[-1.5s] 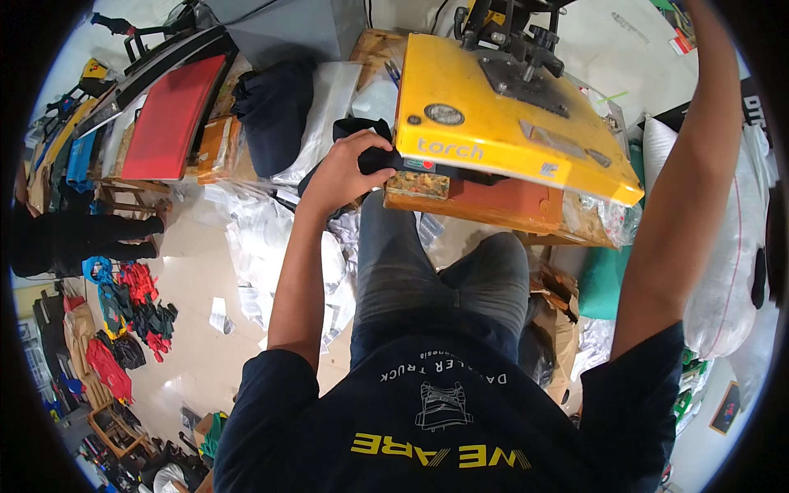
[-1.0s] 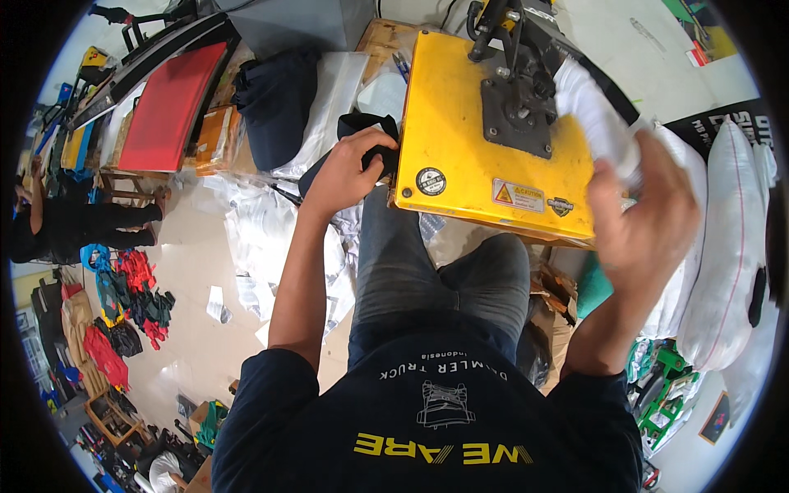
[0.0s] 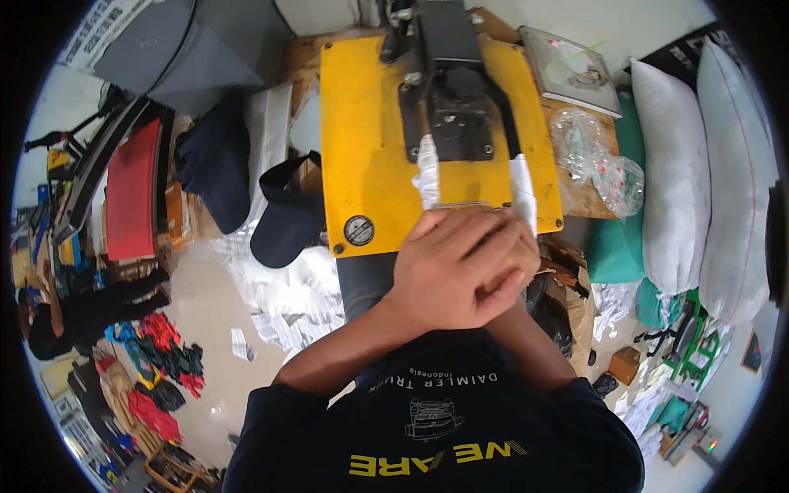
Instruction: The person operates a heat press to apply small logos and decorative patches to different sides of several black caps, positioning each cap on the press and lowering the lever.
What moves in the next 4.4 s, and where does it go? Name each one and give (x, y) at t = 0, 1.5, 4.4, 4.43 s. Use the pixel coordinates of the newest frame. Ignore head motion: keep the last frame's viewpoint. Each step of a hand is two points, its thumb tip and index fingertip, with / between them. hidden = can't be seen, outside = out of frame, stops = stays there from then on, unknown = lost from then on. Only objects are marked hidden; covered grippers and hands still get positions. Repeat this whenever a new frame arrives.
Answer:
yellow heat press top with lever: (444, 142) (448, 142) (469, 72) (469, 72)
left hand: (519, 271)/(519, 225) (517, 108)/(461, 98) (287, 259)/(286, 232) (288, 260)/(287, 233)
right hand: (434, 237)/(454, 229) (388, 236)/(423, 225) (348, 237)/(359, 177) (350, 239)/(356, 181)

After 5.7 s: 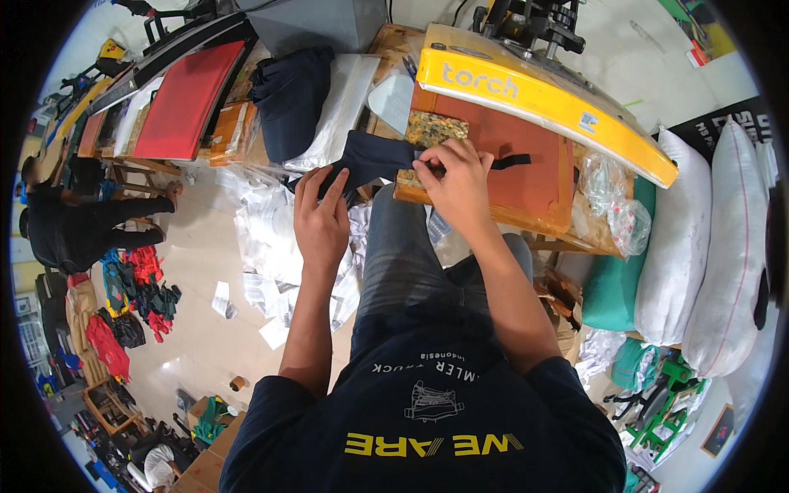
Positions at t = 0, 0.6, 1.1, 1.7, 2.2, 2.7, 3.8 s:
right hand: (418, 168)/(425, 162) (437, 169)/(446, 155) (447, 164)/(448, 161) (409, 178)/(409, 174) (493, 286)/(482, 230) (426, 214)/(434, 159) (478, 181)/(492, 143)

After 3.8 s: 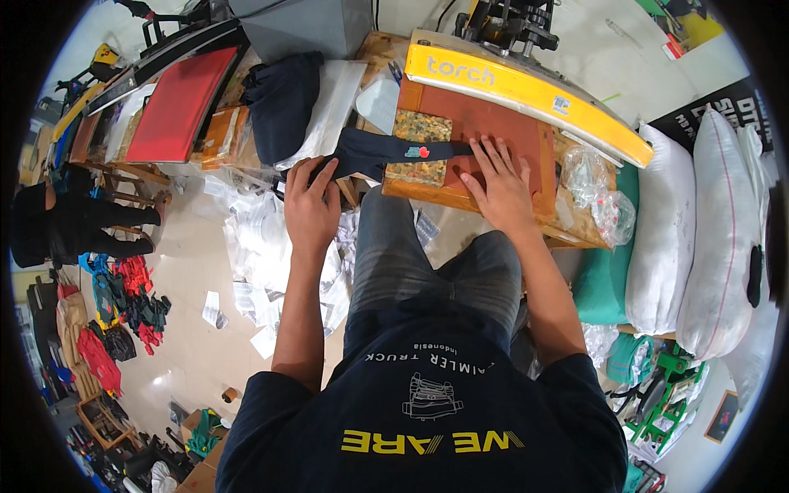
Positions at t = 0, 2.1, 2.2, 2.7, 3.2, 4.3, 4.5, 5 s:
yellow heat press top with lever: (524, 79) (486, 119) (478, 123) (472, 121) (474, 137) (487, 120) stops
black visor cap: (364, 153) (357, 158) (358, 157) (370, 177) stops
left hand: (328, 182)/(333, 160) (327, 197)/(331, 171) (326, 196)/(331, 170) (573, 192)/(570, 159) (551, 225)/(558, 195) (538, 157)/(539, 149) (562, 129)/(546, 124) (553, 146)/(520, 132)
right hand: (463, 176)/(475, 140) (588, 48)/(616, 50) (556, 91)/(586, 99) (516, 164)/(534, 172) (471, 196)/(487, 202) (460, 176)/(476, 185) (460, 172)/(480, 187) (462, 173)/(483, 191)

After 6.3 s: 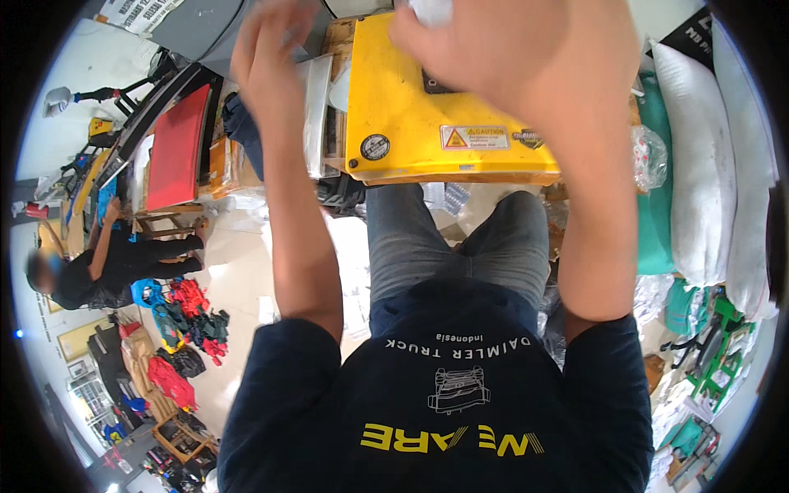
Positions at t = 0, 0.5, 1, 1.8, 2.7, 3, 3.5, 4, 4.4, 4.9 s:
yellow heat press top with lever: (456, 105) (456, 73) (456, 36) (470, 37) stops
black visor cap: (340, 191) (363, 165) (332, 192) (421, 233) (360, 234) (418, 243) (381, 246) (411, 245) (346, 230) (353, 163)
left hand: (294, 32)/(308, 20) (340, 183)/(341, 167) (303, 222)/(307, 196) (330, 226)/(356, 196) (336, 205)/(338, 187) (356, 204)/(361, 184) (361, 180)/(364, 161) (418, 224)/(418, 212) (362, 212)/(343, 212) (373, 140)/(360, 127)

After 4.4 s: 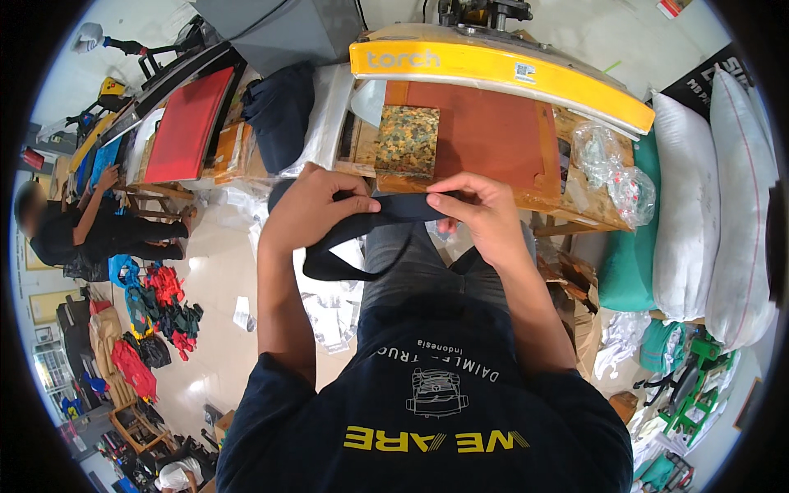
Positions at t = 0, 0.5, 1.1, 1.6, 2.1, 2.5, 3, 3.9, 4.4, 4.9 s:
black visor cap: (370, 219) (375, 165) (360, 142) (370, 139) (373, 139) (371, 137) (369, 137) (370, 136) (381, 139) (377, 140)
left hand: (378, 210)/(357, 209) (389, 149)/(378, 135) (350, 161)/(382, 136) (346, 149)/(376, 119) (364, 171)/(381, 124) (392, 175)/(398, 140) (393, 183)/(395, 144) (389, 175)/(398, 143) stops
right hand: (427, 198)/(429, 192) (437, 148)/(438, 143) (436, 151)/(439, 143) (439, 152)/(442, 143) (439, 151)/(442, 139) (438, 149)/(440, 138) (431, 155)/(431, 137) (416, 183)/(422, 149) (589, 155)/(592, 149) (580, 147)/(577, 143)

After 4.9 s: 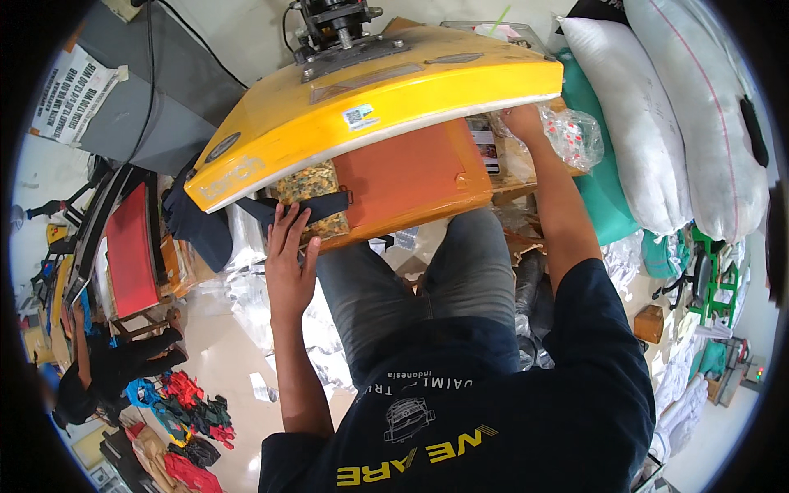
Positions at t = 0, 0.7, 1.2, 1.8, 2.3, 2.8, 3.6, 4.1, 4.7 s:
black visor cap: (286, 212) (284, 217) (280, 213) (269, 217) stops
small text logo transfer strip: hidden hidden (374, 186) (312, 215) (319, 211) stops
right hand: (503, 109)/(498, 106) (527, 111)/(524, 106) (376, 168)/(367, 152) (327, 230)/(322, 211) (335, 217)/(326, 204) (342, 222)/(337, 196) (340, 249)/(340, 197) stops

